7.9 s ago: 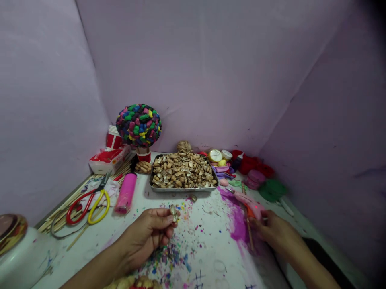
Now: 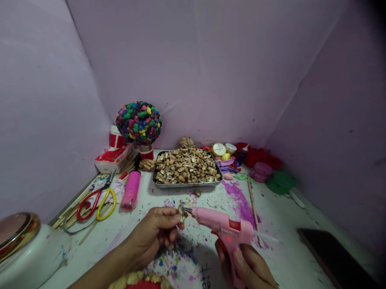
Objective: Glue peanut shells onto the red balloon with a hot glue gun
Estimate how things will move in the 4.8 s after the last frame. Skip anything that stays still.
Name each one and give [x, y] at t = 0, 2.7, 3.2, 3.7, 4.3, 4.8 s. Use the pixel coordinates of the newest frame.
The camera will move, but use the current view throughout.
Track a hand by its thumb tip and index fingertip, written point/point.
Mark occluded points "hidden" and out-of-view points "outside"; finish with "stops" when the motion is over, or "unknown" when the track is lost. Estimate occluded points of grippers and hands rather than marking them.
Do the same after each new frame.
pink hot glue gun: hidden hidden [271, 196] [266, 203] [269, 207] [269, 207]
red balloon with peanut shells: [142, 283] [142, 283] [142, 283] [142, 283] outside [175, 253]
peanut shell piece: [182, 212] [177, 205] [175, 203] [174, 202] [167, 200] [132, 178]
left hand: [182, 219]/[179, 224] [181, 208]/[178, 215] [179, 206]/[175, 213] [178, 206]/[176, 212] [172, 206]/[174, 206] [137, 184]/[138, 183]

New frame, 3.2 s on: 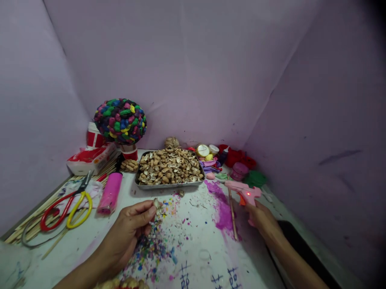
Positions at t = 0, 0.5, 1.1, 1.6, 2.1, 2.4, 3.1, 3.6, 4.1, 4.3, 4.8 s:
pink hot glue gun: [247, 193] [242, 200] [244, 203] stops
red balloon with peanut shells: [124, 285] [124, 285] outside [152, 254] [167, 230] [166, 230] stops
peanut shell piece: [157, 205] [156, 204] [148, 202] [109, 181] [144, 234] [139, 228] [148, 227] [156, 228] [161, 230] stops
left hand: [161, 208]/[156, 214] [160, 207]/[158, 213] [152, 208]/[155, 208] [114, 187]/[116, 186] [138, 243]/[150, 231] [132, 236]/[143, 226] [136, 236]/[149, 226] [147, 241]/[161, 231] [150, 246]/[164, 237] [149, 247]/[164, 238] [149, 249]/[167, 240]
right hand: [242, 199]/[241, 205] [225, 211]/[227, 209] outside [174, 240]/[182, 196] [170, 232]/[192, 192] [172, 231]/[191, 193] [172, 229]/[190, 192] [170, 231]/[190, 192] [169, 234]/[188, 193] [168, 234]/[188, 192] [165, 236]/[188, 193]

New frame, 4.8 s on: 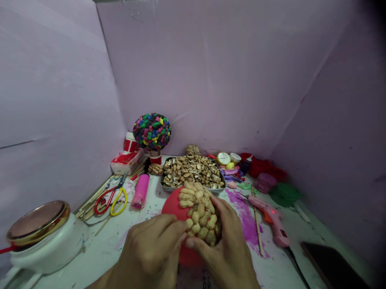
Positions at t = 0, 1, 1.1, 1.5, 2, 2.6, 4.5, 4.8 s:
red balloon with peanut shells: [190, 223] [192, 224] [192, 224] [194, 223] [196, 225] [186, 233] hidden hidden
peanut shell piece: [189, 223] [191, 223] [192, 223] [199, 224] [210, 222] hidden hidden hidden
left hand: [180, 234]/[194, 230] [174, 235]/[193, 226] [175, 235]/[195, 225] [183, 231]/[191, 201] [191, 239]/[195, 203] [156, 191]/[160, 184] [182, 214]/[178, 225] [181, 213]/[179, 222]
right hand: [190, 231]/[210, 196] [194, 231]/[212, 197] [195, 229]/[212, 196] [205, 223]/[215, 192] [205, 223]/[217, 194] [215, 221]/[214, 196] unknown

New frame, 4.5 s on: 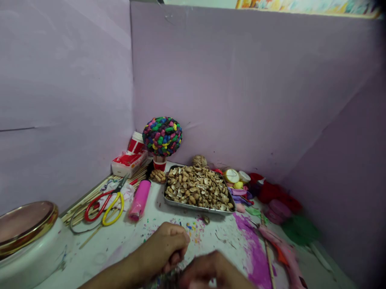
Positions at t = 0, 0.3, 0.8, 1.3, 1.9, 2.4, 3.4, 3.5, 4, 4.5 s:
peanut shell piece: hidden [208, 184] [199, 207] [191, 232] [190, 232] [191, 236] [194, 244] [193, 244] [193, 244] [195, 250]
left hand: [189, 241]/[184, 255] [187, 238]/[185, 252] [188, 226]/[187, 227] [192, 237]/[190, 230] [195, 241]/[190, 236] [195, 242]/[191, 236] [196, 243]/[195, 245] [197, 245]/[195, 246] [195, 247]/[191, 246] [198, 252]/[192, 251]

